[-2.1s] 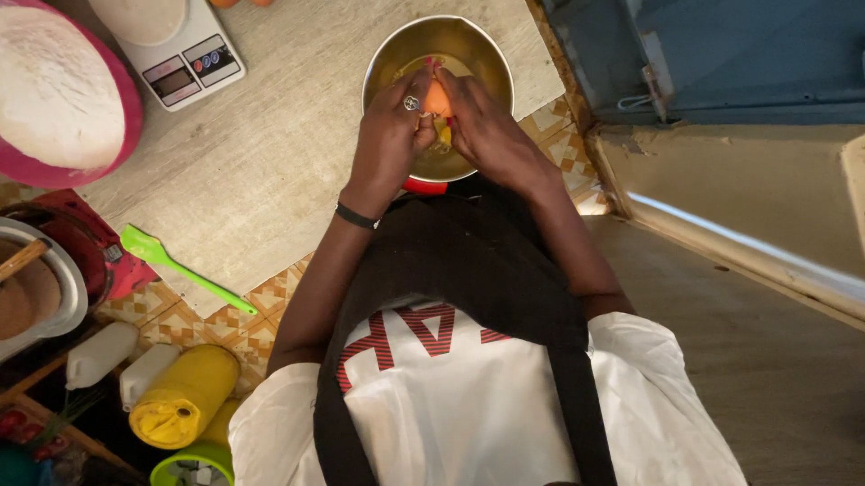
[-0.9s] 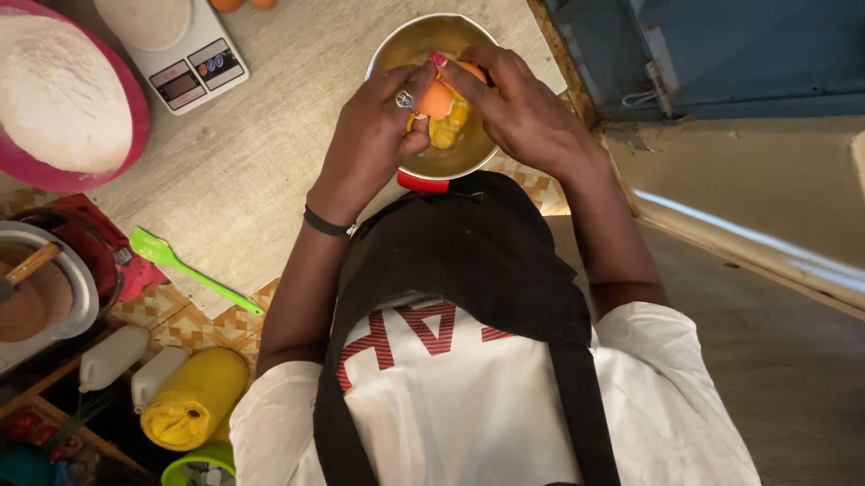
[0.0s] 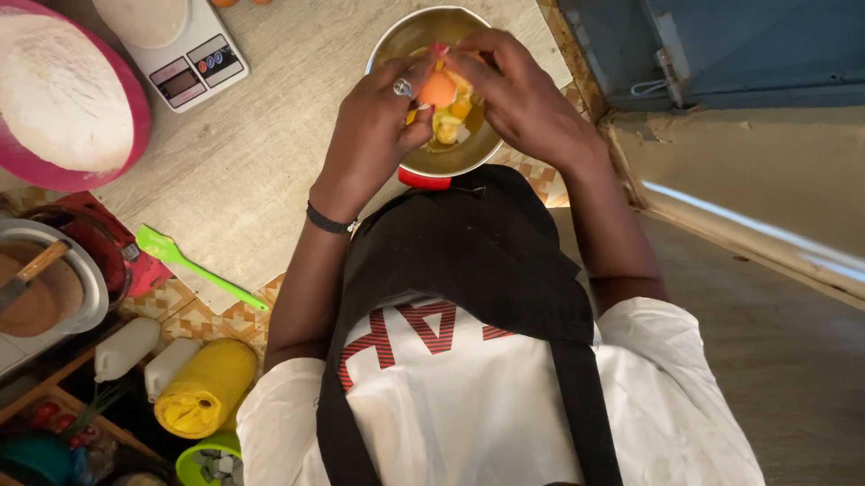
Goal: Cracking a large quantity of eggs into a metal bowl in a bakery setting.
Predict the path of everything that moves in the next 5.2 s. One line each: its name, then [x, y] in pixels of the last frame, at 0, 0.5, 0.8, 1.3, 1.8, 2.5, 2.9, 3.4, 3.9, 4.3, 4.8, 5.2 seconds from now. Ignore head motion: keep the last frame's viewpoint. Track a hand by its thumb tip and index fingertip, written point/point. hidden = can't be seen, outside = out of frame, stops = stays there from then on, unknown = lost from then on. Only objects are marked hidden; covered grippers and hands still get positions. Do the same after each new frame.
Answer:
brown egg: [439, 88] [511, 32] hidden hidden hidden hidden hidden hidden hidden hidden hidden hidden
brown egg: hidden hidden outside outside outside [438, 68] [578, 81] [697, 127] [626, 127] [546, 124] [549, 76] [443, 96]
left hand: [430, 111]/[437, 50] [472, 86]/outside [411, 83]/[377, 18] [277, 95]/[249, 67] outside [450, 106]/[444, 39] [554, 79]/[562, 55] outside outside [322, 69]/[327, 45] [407, 115]/[409, 85] [424, 114]/[428, 69]
right hand: [457, 65]/[455, 51] [528, 76]/[517, 32] unknown

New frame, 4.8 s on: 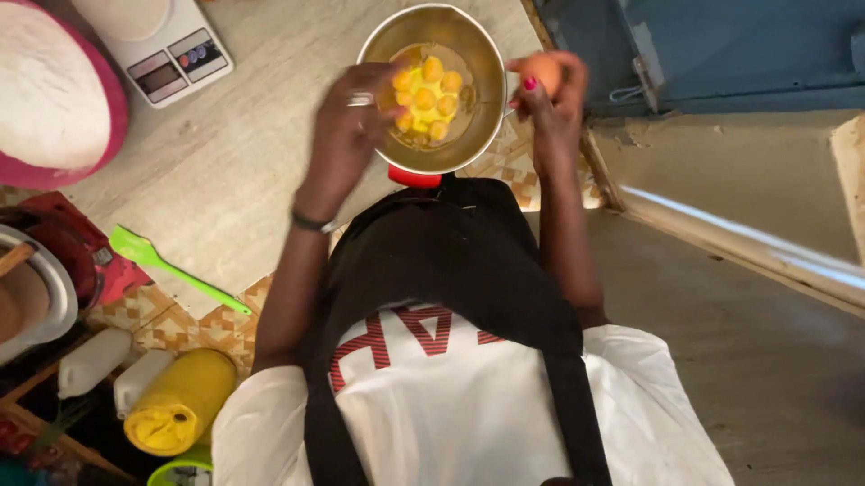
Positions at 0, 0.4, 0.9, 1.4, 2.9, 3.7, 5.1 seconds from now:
brown egg: [539, 76] [440, 90] [426, 93] [415, 90] [453, 52] hidden hidden
brown egg: outside outside outside outside outside outside [263, 11]
left hand: [404, 109]/[407, 79] [421, 108]/[426, 63] [423, 113]/[412, 66] [417, 109]/[415, 58] [441, 79]/[451, 27] [344, 49]/outside [280, 20]/outside
right hand: [524, 75]/[546, 56] [454, 112]/[443, 54] [430, 117]/[437, 54] [421, 110]/[418, 62] [501, 78]/[465, 19] outside [617, 67]/[782, 34]

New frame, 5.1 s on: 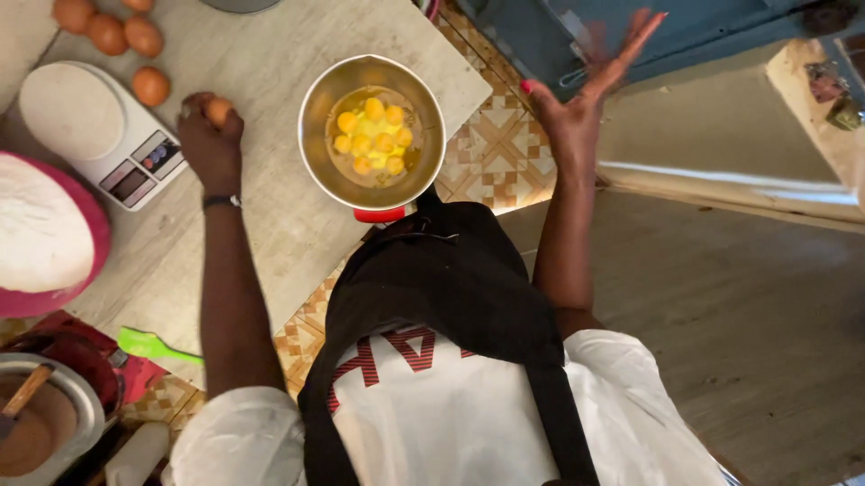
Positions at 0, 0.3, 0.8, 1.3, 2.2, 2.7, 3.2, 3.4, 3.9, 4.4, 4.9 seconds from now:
brown egg: [216, 111] [221, 125] [251, 116] [430, 114] [464, 130] [396, 139] [357, 154] [365, 152] [373, 141] [364, 134] [369, 135]
left hand: [232, 115]/[214, 99] [208, 122]/[205, 109] [238, 115]/[233, 99] [445, 142]/[419, 82] [246, 155]/[231, 136] [383, 158]/[379, 118] [354, 159]/[343, 130] [362, 159]/[349, 132] [376, 159]/[359, 118] [369, 151]/[355, 106] [358, 152]/[352, 100]
right hand: [528, 88]/[659, 28] [631, 66]/[597, 40] [542, 54]/[583, 33] [486, 94]/[422, 85] [451, 133]/[465, 115] [421, 140]/[408, 116] [373, 173]/[356, 121] [375, 170]/[361, 122] [392, 158]/[374, 112] [386, 153]/[361, 113] [403, 142]/[361, 114]

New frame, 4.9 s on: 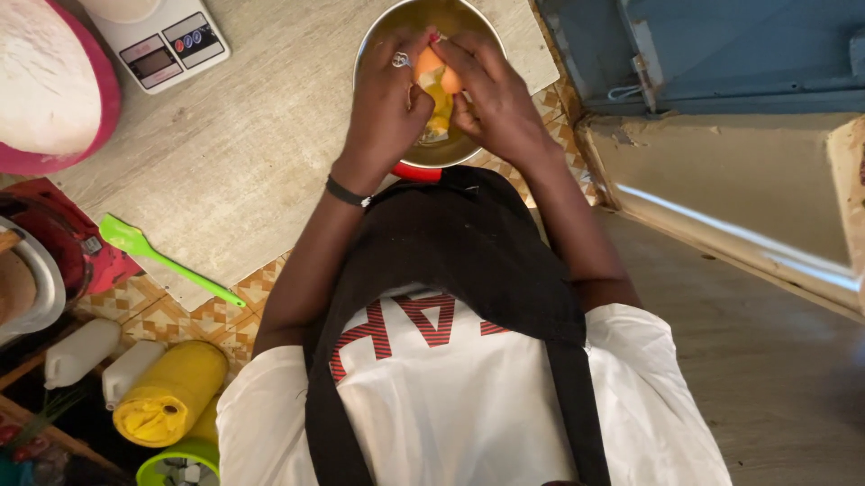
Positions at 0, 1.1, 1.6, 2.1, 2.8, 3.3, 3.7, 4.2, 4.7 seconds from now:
brown egg: [437, 70] [467, 49] outside hidden hidden hidden hidden hidden hidden
brown egg: outside outside outside outside [332, 5] [457, 46] [585, 96] [515, 105] [454, 65]
left hand: [416, 87]/[431, 26] [444, 87]/[433, 44] [450, 38]/[445, 1] [273, 49]/[274, 37] outside [481, 74]/[458, 10] [349, 62]/[326, 32] [305, 76]/[287, 39] [451, 87]/[455, 26]
right hand: [467, 91]/[440, 42] [490, 66]/[491, 7] [521, 19]/outside outside [620, 101]/[646, 72] [558, 74]/[511, 36] [568, 98]/[587, 83] [502, 107]/[518, 89] [473, 79]/[459, 40]

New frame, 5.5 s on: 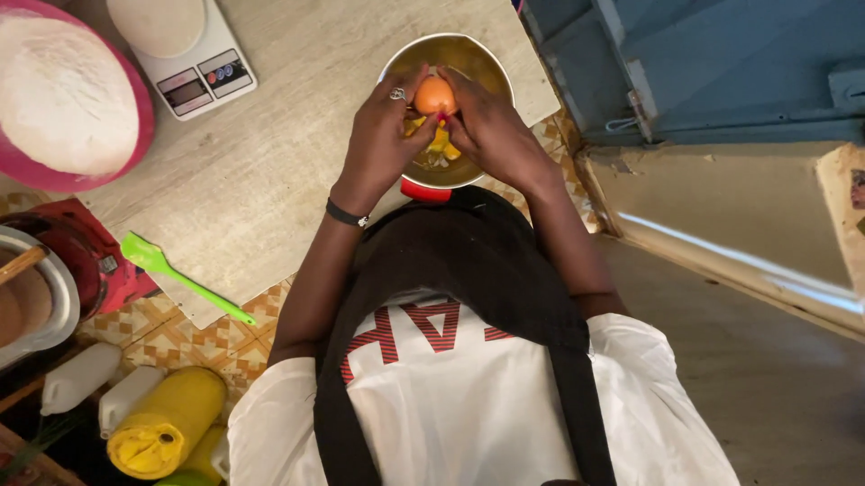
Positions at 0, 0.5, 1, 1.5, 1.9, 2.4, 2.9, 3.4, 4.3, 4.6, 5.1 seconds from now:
brown egg: [434, 96] [437, 102] [448, 104] [441, 103] [451, 111] [491, 69] hidden hidden hidden hidden hidden
brown egg: outside outside outside outside outside outside outside [394, 11] [596, 110] [527, 143] [528, 103]
left hand: [438, 116]/[427, 64] [433, 121]/[442, 66] [437, 121]/[449, 71] [443, 125]/[433, 75] [450, 140]/[441, 98] [445, 128]/[428, 87] [345, 90]/[320, 65] outside [408, 81]/[372, 20] [359, 90]/[342, 43] [443, 111]/[446, 63]
right hand: [443, 118]/[439, 68] [474, 129]/[442, 78] [522, 99]/[498, 43] [503, 92]/[502, 47] [474, 128]/[457, 67] [465, 101]/[492, 42] outside [599, 123]/[622, 93] [615, 103]/[618, 79] [519, 131]/[548, 120] [522, 103]/[547, 82]

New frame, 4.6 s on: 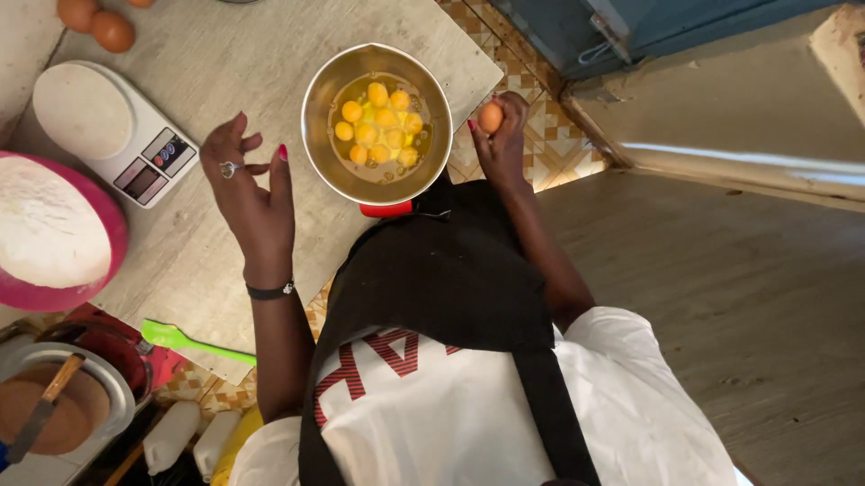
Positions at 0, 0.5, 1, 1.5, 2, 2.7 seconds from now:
brown egg: [489, 117] [464, 87] [359, 131] [363, 129] [366, 127] [384, 129]
left hand: [277, 149]/[238, 117] [350, 156]/[342, 102] [346, 163]/[326, 126] [359, 161]/[335, 118] [367, 155]/[338, 109] [331, 171]/[349, 118]
right hand: [466, 119]/[491, 98] [444, 104]/[465, 72] [364, 168]/[338, 109] [374, 159]/[346, 110] [365, 162]/[347, 118] [418, 151]/[367, 118]

